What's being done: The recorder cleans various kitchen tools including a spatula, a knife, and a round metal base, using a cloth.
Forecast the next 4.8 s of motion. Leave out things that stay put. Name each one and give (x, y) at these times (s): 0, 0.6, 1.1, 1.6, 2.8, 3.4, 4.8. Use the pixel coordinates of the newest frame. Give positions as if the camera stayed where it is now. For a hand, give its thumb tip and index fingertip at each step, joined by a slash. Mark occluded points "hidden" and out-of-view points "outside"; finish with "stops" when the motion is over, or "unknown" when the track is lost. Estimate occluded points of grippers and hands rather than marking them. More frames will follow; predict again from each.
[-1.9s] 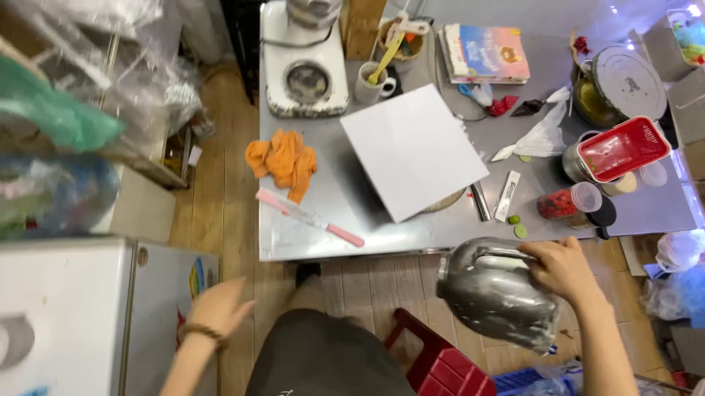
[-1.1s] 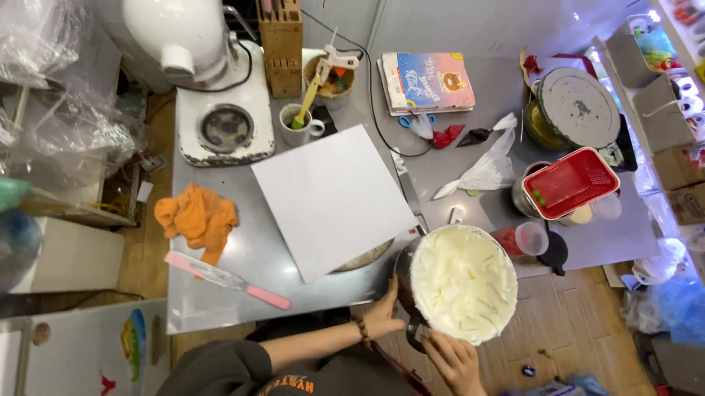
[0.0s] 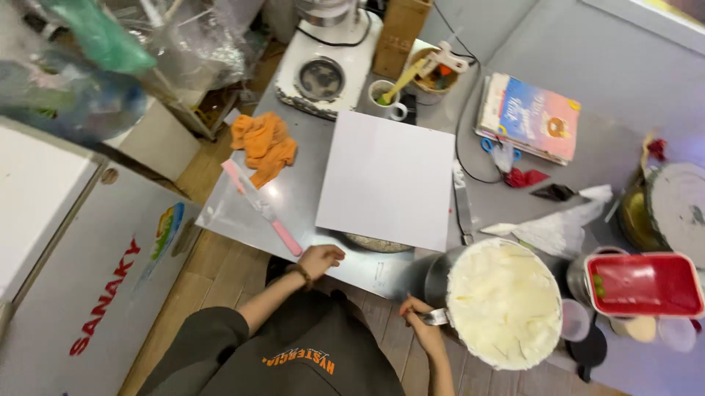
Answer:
steel mixing bowl of cream: (496, 301) (465, 265) (476, 255) stops
white square cake board: (388, 180) (355, 173) (335, 163) (332, 160) (309, 163) stops
pink-handled icing spatula: (262, 208) (262, 208) (262, 208) (262, 208) (258, 221) (335, 224) (233, 186)
orange cloth: (246, 132) (246, 132) (246, 132) (246, 132) (240, 130) (198, 129) (148, 204)
left hand: (335, 254)/(344, 253) (300, 193)/(304, 193) (280, 182)/(287, 182) (278, 184)/(284, 180) (261, 139)/(254, 130) (192, 126)/(199, 119) (159, 186)/(195, 191)
right hand: (405, 311)/(403, 315) (395, 290)/(392, 296) (449, 315)/(445, 312) (385, 280)/(408, 281) (258, 263)/(269, 243) (291, 270)/(294, 274) (164, 237)/(165, 225)

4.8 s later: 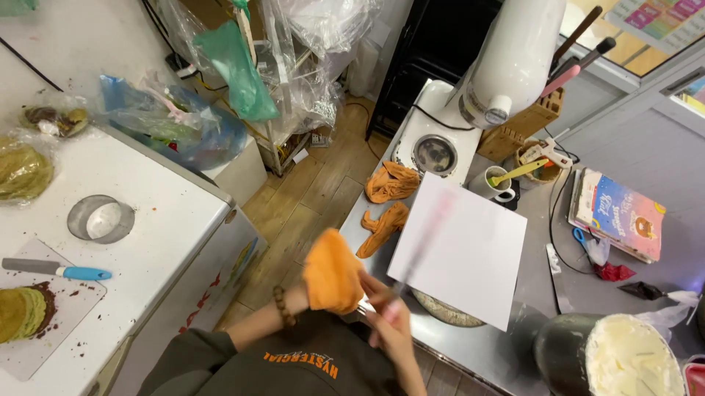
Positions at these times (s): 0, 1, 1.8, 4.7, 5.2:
pink-handled icing spatula: (414, 267) (389, 271) (532, 277) hidden (492, 274)
orange cloth: (332, 272) (343, 216) (500, 220) (379, 250) (379, 250)
left hand: (357, 261)/(382, 267) (376, 239)/(385, 234) (528, 226)/(530, 205) (349, 121)/(342, 127) (394, 190)/(392, 169)
right hand: (369, 315)/(370, 303) (384, 325)/(375, 304) (515, 282)/(497, 293) unknown

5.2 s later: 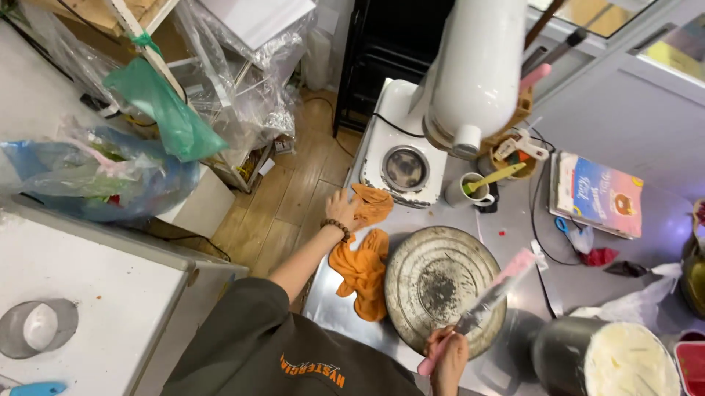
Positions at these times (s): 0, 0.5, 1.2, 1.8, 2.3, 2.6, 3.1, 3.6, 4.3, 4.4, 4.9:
pink-handled icing spatula: (478, 311) (492, 367) (426, 308) (401, 346) (446, 368) (441, 332) (340, 372) (369, 378) (380, 355) (381, 347) (391, 309)
orange cloth: (371, 205) (371, 196) (345, 294) (380, 283) (343, 272) outside (341, 318) (371, 281) (377, 258) (384, 261) (389, 299)
left hand: (364, 220)/(359, 197) (365, 166)/(360, 164) (374, 288)/(385, 276) (407, 268)/(406, 259) (367, 257)/(361, 246) outside/(410, 347) (342, 311)/(344, 294) (368, 275)/(369, 269) (383, 251)/(384, 246) (384, 254)/(385, 252) (403, 289)/(400, 266)
right hand: (457, 333)/(445, 333) (468, 385)/(450, 386) (411, 349)/(399, 345) (400, 387)/(382, 394) outside outside outside outside (383, 385)/outside (387, 375)/(370, 389) (398, 347)/(381, 358)

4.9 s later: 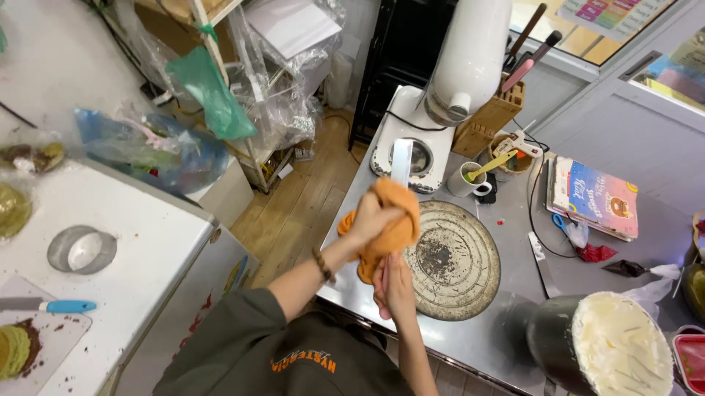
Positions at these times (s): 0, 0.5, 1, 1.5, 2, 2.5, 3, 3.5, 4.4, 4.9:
pink-handled icing spatula: (394, 225) (412, 262) (432, 221) (387, 242) (397, 247) (410, 226) (381, 250) (394, 241) (424, 218) (389, 242)
orange cloth: (393, 218) (337, 110) (389, 233) (382, 178) (388, 192) (402, 222) (387, 173) (398, 219) (400, 245) (377, 195)
left hand: (405, 212)/(404, 194) (341, 116)/(347, 112) (396, 249)/(409, 224) (390, 185)/(387, 163) (399, 204)/(395, 184) (405, 247)/(400, 193) (397, 189)/(383, 143) (403, 224)/(393, 175) (406, 244)/(399, 209) (390, 201)/(378, 175)
right hand: (398, 256)/(384, 269) (402, 299)/(387, 310) (424, 253)/(402, 256) (397, 272)/(376, 288) (402, 270)/(380, 283) (419, 260)/(384, 277) (395, 281)/(367, 292) (409, 280)/(375, 287) (410, 258)/(425, 243) (382, 283)/(384, 276)

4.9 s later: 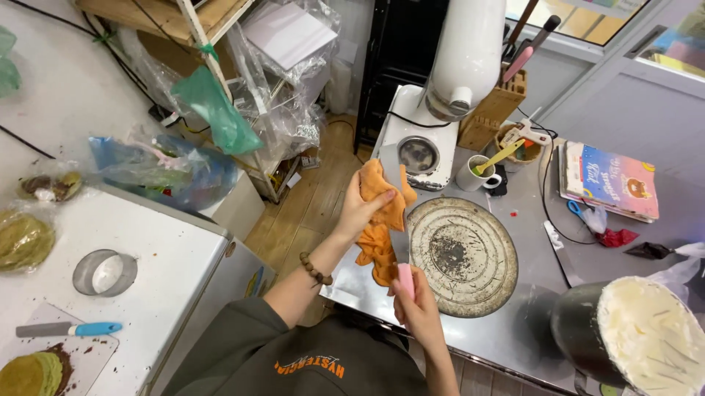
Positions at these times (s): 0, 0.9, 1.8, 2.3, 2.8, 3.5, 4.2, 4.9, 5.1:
pink-handled icing spatula: (400, 240) (421, 230) (393, 255) (394, 232) (387, 267) (526, 319) (522, 325) stops
orange cloth: (384, 194) (413, 243) (385, 184) (407, 254) (378, 217) (421, 275) (436, 294) (457, 329) (423, 303)
orange cloth: (374, 251) (374, 251) (374, 251) (374, 251) (374, 251) (374, 251) (374, 251) (388, 226) (325, 215)
orange cloth: hidden hidden hidden hidden hidden (396, 219) (396, 219) (391, 227) (320, 218)
left hand: (397, 199)/(384, 174) (407, 267)/(403, 215) (394, 180)/(392, 168) (399, 261)/(403, 249) (393, 219)/(391, 210) (436, 281)/(434, 271) (426, 300)/(440, 285) (383, 253)/(383, 237) (318, 245)/(310, 227)
right hand: (396, 281)/(397, 274) (410, 278)/(411, 284) (387, 302)/(387, 306) (387, 273)/(386, 276) (390, 311)/(388, 313) (513, 344)/(526, 344) (465, 314)/(446, 294) (431, 312)/(465, 314) (395, 294)/(418, 277)

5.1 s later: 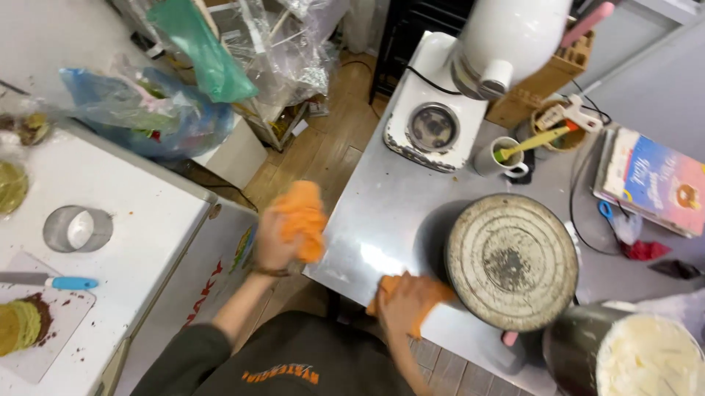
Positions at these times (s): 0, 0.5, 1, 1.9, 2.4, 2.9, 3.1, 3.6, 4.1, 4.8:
pink-handled icing spatula: (510, 337) (510, 337) (510, 337) (510, 337) (510, 337) (551, 292) (542, 275) (467, 244) (452, 246) (500, 206)
round metal cake turntable: (511, 262) (511, 262) (511, 262) (511, 262) (478, 255) (451, 250) stops
orange cloth: (410, 301) (283, 305) (418, 244) (460, 369) outside (522, 386) (514, 358) (538, 299) (529, 362) (546, 264)
orange cloth: (298, 223) (218, 249) (246, 252) (381, 221) (369, 215) stops
orange cloth: (305, 205) (235, 261) (259, 265) (396, 226) (400, 211) hidden hidden hidden hidden hidden
clear plastic wrapper with pink strip: hidden hidden hidden hidden (530, 210) (530, 210) (530, 210) (530, 210) (530, 210) (515, 182)
left hand: (301, 234)/(293, 214) (218, 262)/(203, 258) (243, 266)/(229, 256) (401, 259)/(390, 202) (426, 246)/(424, 237) (531, 344)/(524, 325) (532, 327)/(519, 297) (455, 297)/(442, 296) (446, 281)/(421, 264) (545, 215)/(546, 208)
right hand: (382, 287)/(410, 273) (280, 286)/(274, 273) (391, 226)/(418, 216) (470, 391)/(471, 371) outside (527, 389)/(532, 377) (506, 344)/(541, 349) (522, 289)/(552, 276) (503, 347)/(530, 330) (542, 246)/(563, 237)

